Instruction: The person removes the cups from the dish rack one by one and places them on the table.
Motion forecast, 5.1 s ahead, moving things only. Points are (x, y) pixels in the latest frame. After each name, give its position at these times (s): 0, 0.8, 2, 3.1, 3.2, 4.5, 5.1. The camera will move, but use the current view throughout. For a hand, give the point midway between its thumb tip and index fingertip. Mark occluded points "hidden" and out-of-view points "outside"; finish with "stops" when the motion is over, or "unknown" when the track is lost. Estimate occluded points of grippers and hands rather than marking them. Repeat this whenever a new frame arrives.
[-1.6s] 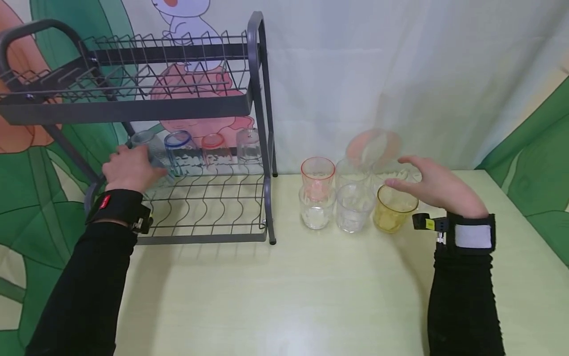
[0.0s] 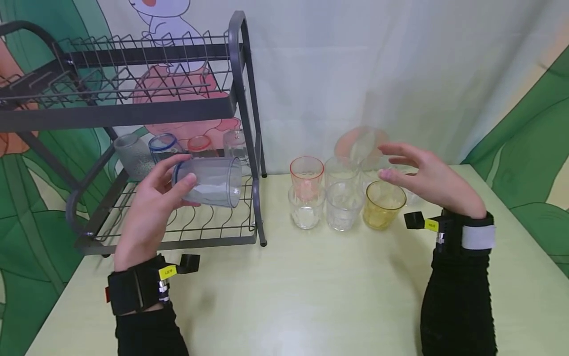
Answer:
blue textured cup: (209, 182) (293, 186) (316, 178) (362, 169) (368, 168) (432, 202) (420, 207)
left hand: (197, 167) (271, 169) (289, 168) (271, 168) (269, 168) (214, 164) (217, 153)
right hand: (363, 164) (342, 172) (321, 176) (363, 163) (367, 163) (406, 186) (393, 190)

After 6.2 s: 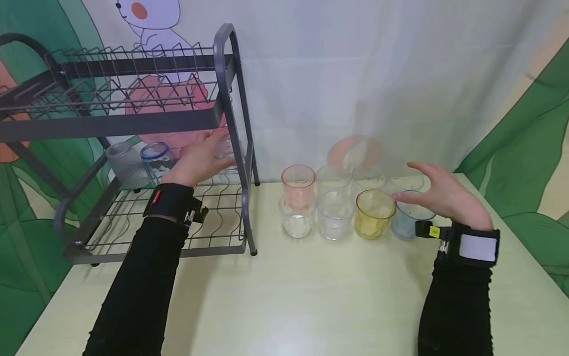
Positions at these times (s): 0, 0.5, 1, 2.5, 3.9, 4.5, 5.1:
clear fluted cup: (227, 158) (231, 155) (233, 155) (213, 174) (245, 190) (299, 190) (311, 182)
left hand: (231, 150) (242, 148) (243, 151) (208, 160) (228, 176) (275, 175) (283, 173)
right hand: (380, 178) (384, 176) (380, 174) (386, 159) (343, 170) (316, 185) (318, 178)

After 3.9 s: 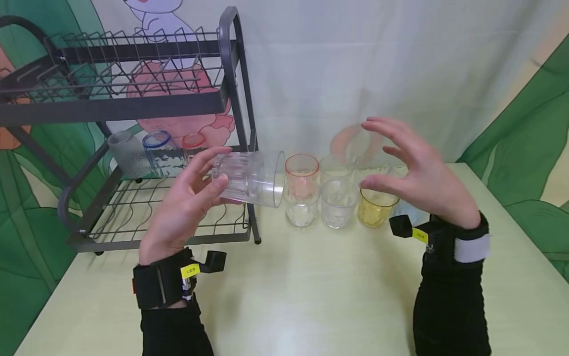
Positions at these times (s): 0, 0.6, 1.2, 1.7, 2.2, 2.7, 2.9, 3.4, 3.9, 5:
clear fluted cup: (250, 178) (304, 178) (316, 170) (320, 175) (315, 197) (307, 229) (303, 231) stops
left hand: (231, 164) (280, 164) (288, 161) (294, 169) (290, 182) (256, 173) (252, 172) (250, 172) (253, 174) (232, 160)
right hand: (348, 159) (321, 174) (323, 166) (323, 172) (309, 192) (292, 220) (289, 223) (285, 226) (283, 225) (304, 183)

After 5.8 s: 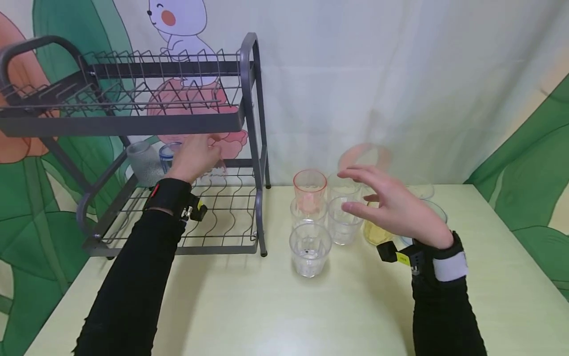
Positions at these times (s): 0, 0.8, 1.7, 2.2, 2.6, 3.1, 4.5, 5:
pink translucent cup: (211, 165) (210, 161) (211, 165) (216, 177) (220, 182) (241, 184) (298, 191) (303, 191)
left hand: (221, 146) (223, 161) (215, 151) (212, 160) (213, 167) (229, 170) (281, 182) (285, 183)
right hand: (329, 189) (327, 191) (318, 193) (312, 193) (311, 195) (307, 195) (300, 192) (307, 190)

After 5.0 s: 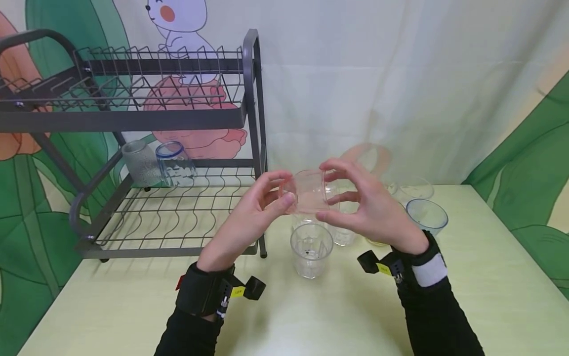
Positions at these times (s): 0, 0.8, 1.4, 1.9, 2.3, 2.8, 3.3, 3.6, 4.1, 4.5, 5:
pink translucent cup: (305, 192) (357, 223) (355, 246) (350, 253) (347, 257) (349, 254) (352, 260) stops
left hand: (286, 184) (251, 176) (249, 176) (252, 179) (254, 183) (256, 185) (254, 185) (246, 186) (223, 179) (202, 162) (189, 156)
right hand: (309, 191) (337, 215) (335, 239) (330, 245) (328, 246) (330, 243) (331, 231) (342, 214) (346, 203) (347, 193) (346, 196)

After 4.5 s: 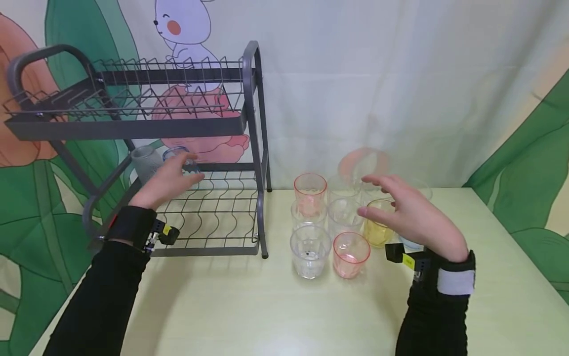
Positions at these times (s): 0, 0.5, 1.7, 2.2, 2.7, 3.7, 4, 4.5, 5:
blue faceted cup: (181, 167) (182, 169) (183, 174) (183, 177) (198, 186) (224, 191) (250, 195) (278, 196) (286, 188)
left hand: (207, 166) (194, 161) (190, 159) (194, 160) (195, 168) (214, 179) (237, 182) (262, 182) (274, 178)
right hand: (345, 192) (344, 195) (351, 195) (357, 194) (354, 195) (331, 203) (320, 204) (301, 200) (301, 189)

